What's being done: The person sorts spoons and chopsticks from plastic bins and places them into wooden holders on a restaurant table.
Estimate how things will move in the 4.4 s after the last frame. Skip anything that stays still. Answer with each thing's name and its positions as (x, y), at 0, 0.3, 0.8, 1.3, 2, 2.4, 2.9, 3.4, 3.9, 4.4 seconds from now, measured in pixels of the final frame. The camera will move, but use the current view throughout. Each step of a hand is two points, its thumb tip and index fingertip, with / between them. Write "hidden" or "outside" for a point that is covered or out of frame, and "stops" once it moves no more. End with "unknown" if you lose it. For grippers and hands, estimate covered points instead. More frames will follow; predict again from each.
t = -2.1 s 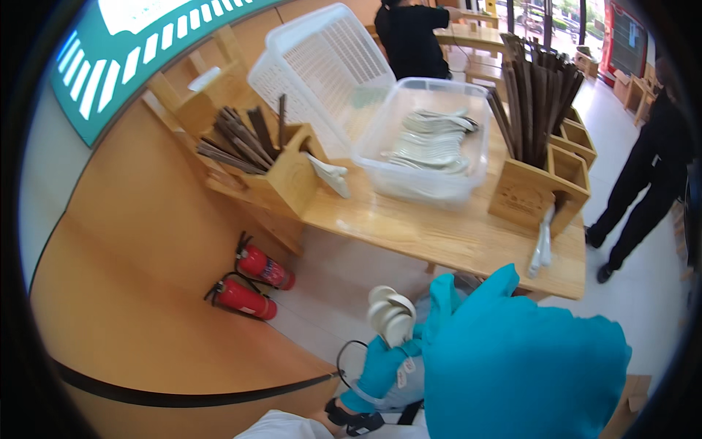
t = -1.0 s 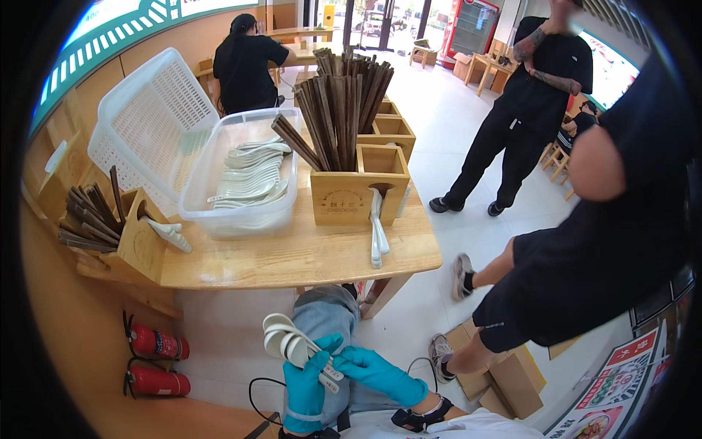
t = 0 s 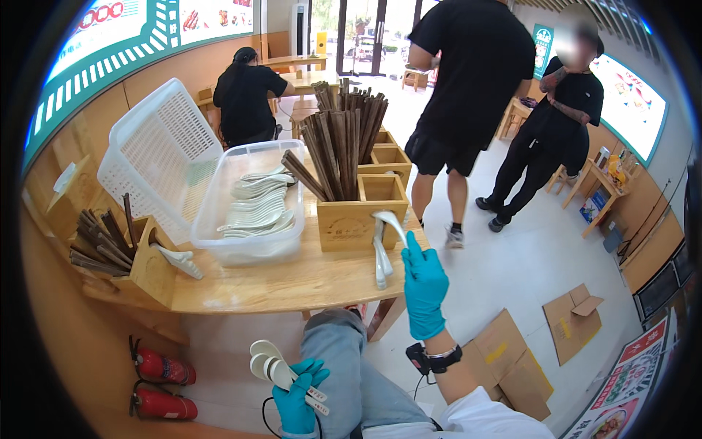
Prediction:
bunch of white spoons: (281, 373) (283, 372) (279, 374) (308, 363) (315, 362) (320, 360) (314, 361) (322, 360) (310, 359) (305, 366)
white spoon: (395, 226) (385, 227) (384, 253) (384, 253) (384, 253) (384, 253) hidden hidden hidden hidden
white spoon: hidden hidden hidden hidden hidden (376, 299) (393, 235) (385, 229) (391, 242) (391, 242)
left hand: (307, 377)/(307, 365) (310, 377)/(312, 366) (306, 380)/(308, 368) (334, 371)/(337, 359) (345, 363)/(349, 349) (347, 359)/(352, 344) (340, 359)/(345, 347) (349, 357)/(354, 346) (337, 358)/(340, 347) (332, 371)/(328, 353)
right hand: (404, 255)/(412, 233) (390, 251)/(395, 230) (529, 265)/(546, 226) (637, 291)/(655, 261) (362, 380)/(358, 356) (416, 318)/(402, 310) (411, 274)/(394, 261) (402, 250)/(381, 241) (362, 331)/(355, 307) (336, 395)/(334, 371)

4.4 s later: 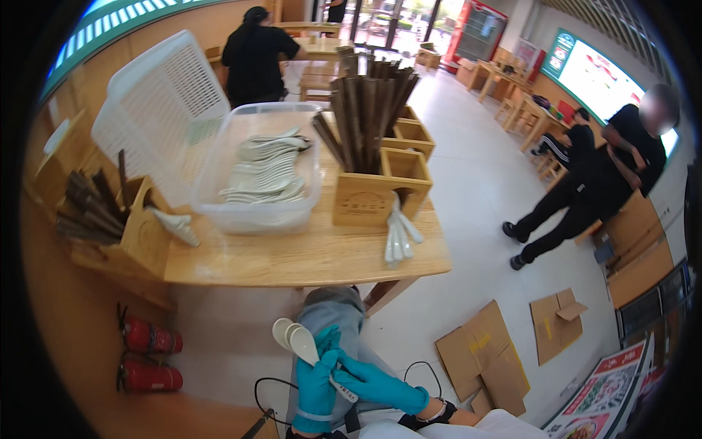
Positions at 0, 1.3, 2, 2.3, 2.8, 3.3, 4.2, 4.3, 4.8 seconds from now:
bunch of white spoons: (305, 347) (323, 336) (303, 350) (307, 350) (301, 353) (301, 351) (298, 355) (299, 355) (308, 346)
white spoon: hidden (333, 335) (415, 208) (410, 208) (406, 226) (400, 216) hidden hidden hidden
left hand: (335, 353)/(329, 333) (354, 353)/(349, 334) (332, 364)/(328, 346) (331, 369)/(335, 357) (328, 366)/(322, 345) (325, 364)/(320, 343) (324, 369)/(319, 346) (324, 369)/(319, 346) (343, 352)/(341, 335)
right hand: (336, 379)/(332, 351) (360, 373)/(363, 355) (435, 238)/(429, 225) (425, 225)/(418, 215) (406, 240)/(419, 232) (414, 225)/(430, 217) (383, 249)/(410, 223) (384, 249)/(409, 224) (350, 372)/(356, 332)

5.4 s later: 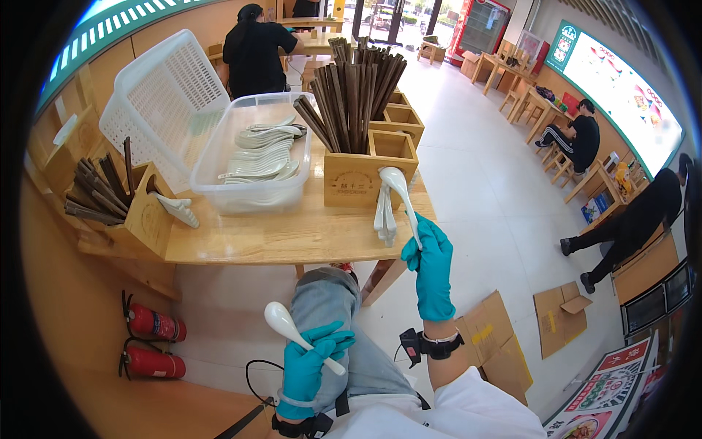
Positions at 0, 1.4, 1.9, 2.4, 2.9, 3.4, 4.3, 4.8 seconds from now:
bunch of white spoons: (297, 336) (315, 345) (313, 327) (338, 219) (374, 227) (385, 230) (370, 299) (373, 293)
left hand: (333, 340)/(335, 326) (348, 354)/(353, 344) (349, 335)/(355, 323) (362, 253)/(357, 216) (386, 254)/(383, 225) (390, 259)/(386, 226) (378, 317)/(399, 295) (382, 313)/(395, 292)
right hand: (424, 224)/(412, 215) (432, 395)/(481, 385) (460, 375)/(504, 376) (433, 211)/(427, 203) (391, 218)/(395, 201) (398, 225)/(396, 210) (422, 250)/(418, 220) (424, 259)/(418, 237)

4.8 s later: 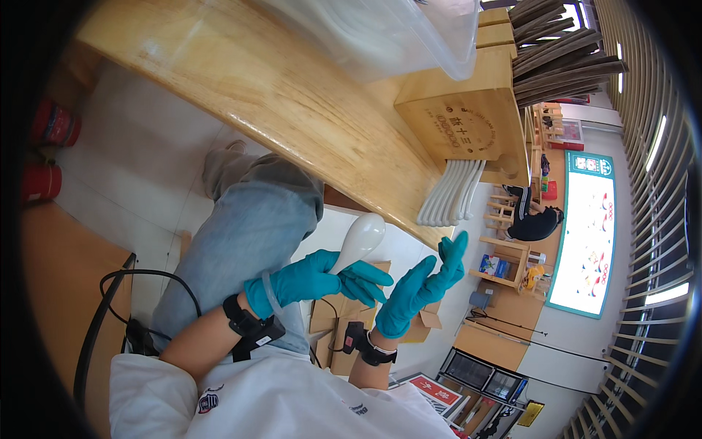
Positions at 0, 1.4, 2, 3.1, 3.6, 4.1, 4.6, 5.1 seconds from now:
bunch of white spoons: (351, 252) (342, 248) (319, 239) (329, 256) outside hidden hidden hidden
left hand: (350, 287)/(380, 271) (338, 291)/(371, 278) (317, 277)/(346, 259) (342, 293)/(357, 260) (290, 44)/outside outside outside (398, 54)/(461, 8)
right hand: (434, 258)/(453, 238) (448, 269)/(480, 255) (445, 198)/(469, 184) (311, 303)/(329, 278) (510, 394)/(526, 394) (524, 405)/(541, 410) (537, 411)/(556, 411) (537, 411)/(560, 406)

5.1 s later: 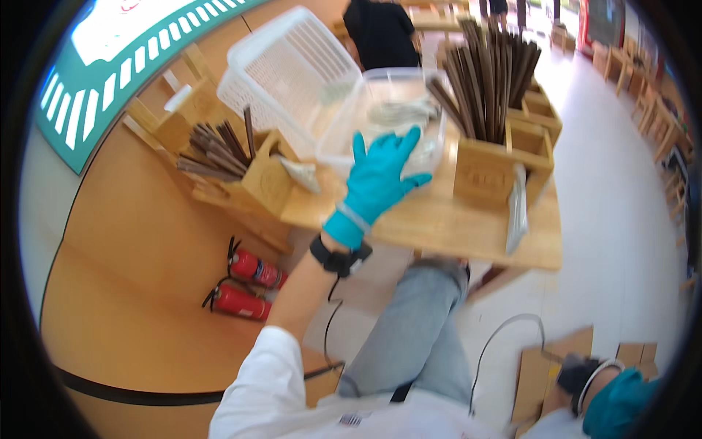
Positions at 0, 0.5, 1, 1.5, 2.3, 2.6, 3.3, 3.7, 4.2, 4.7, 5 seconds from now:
wooden holder with chopsticks: (502, 167) (502, 167) (503, 163) (456, 185) (453, 180) (440, 180) (317, 181) (319, 184) (318, 181) stops
white spoon: hidden hidden hidden hidden (529, 143) (541, 153) (556, 149) (556, 148) (547, 150) (548, 160) hidden
left hand: (423, 174)/(419, 132) (419, 144)/(421, 139) (492, 190)/(458, 139) (442, 229)/(402, 184) (434, 212)/(392, 159) (424, 212)/(381, 167) (324, 210)/(273, 201) (322, 212)/(275, 204) (325, 205)/(271, 196) (322, 204)/(268, 194) (314, 204)/(266, 199)
right hand: (601, 376)/(606, 346) (591, 195)/(593, 162) (548, 179)/(555, 148) (510, 185)/(499, 161) (502, 181)/(507, 151) (548, 179)/(553, 165) (575, 186)/(581, 179) (573, 187)/(579, 182) (553, 174)/(555, 168) (530, 211)/(541, 197) (523, 235)/(535, 212)

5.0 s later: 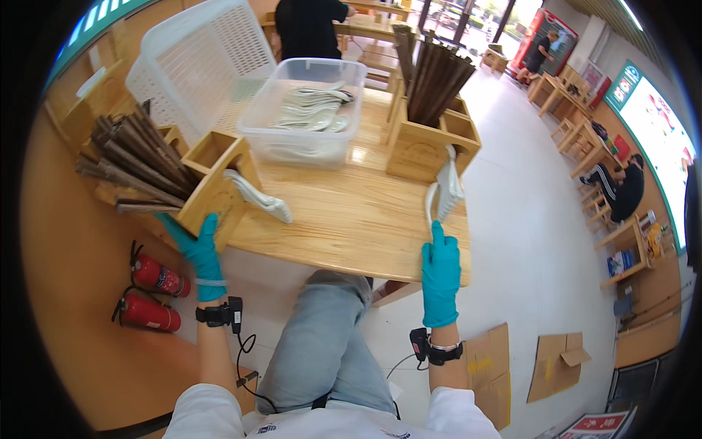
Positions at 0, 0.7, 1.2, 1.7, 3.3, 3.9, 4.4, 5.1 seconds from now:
white spoon: (430, 209) (468, 178) (456, 174) (456, 170) (460, 172) (460, 172) (460, 172) (456, 161)
right hand: (425, 246)/(437, 225) (476, 211)/(475, 202) (474, 178)/(476, 177) (452, 183)/(467, 176) (466, 229)/(460, 216) (462, 228)/(454, 220) (463, 231)/(454, 225) (454, 174)/(465, 159)

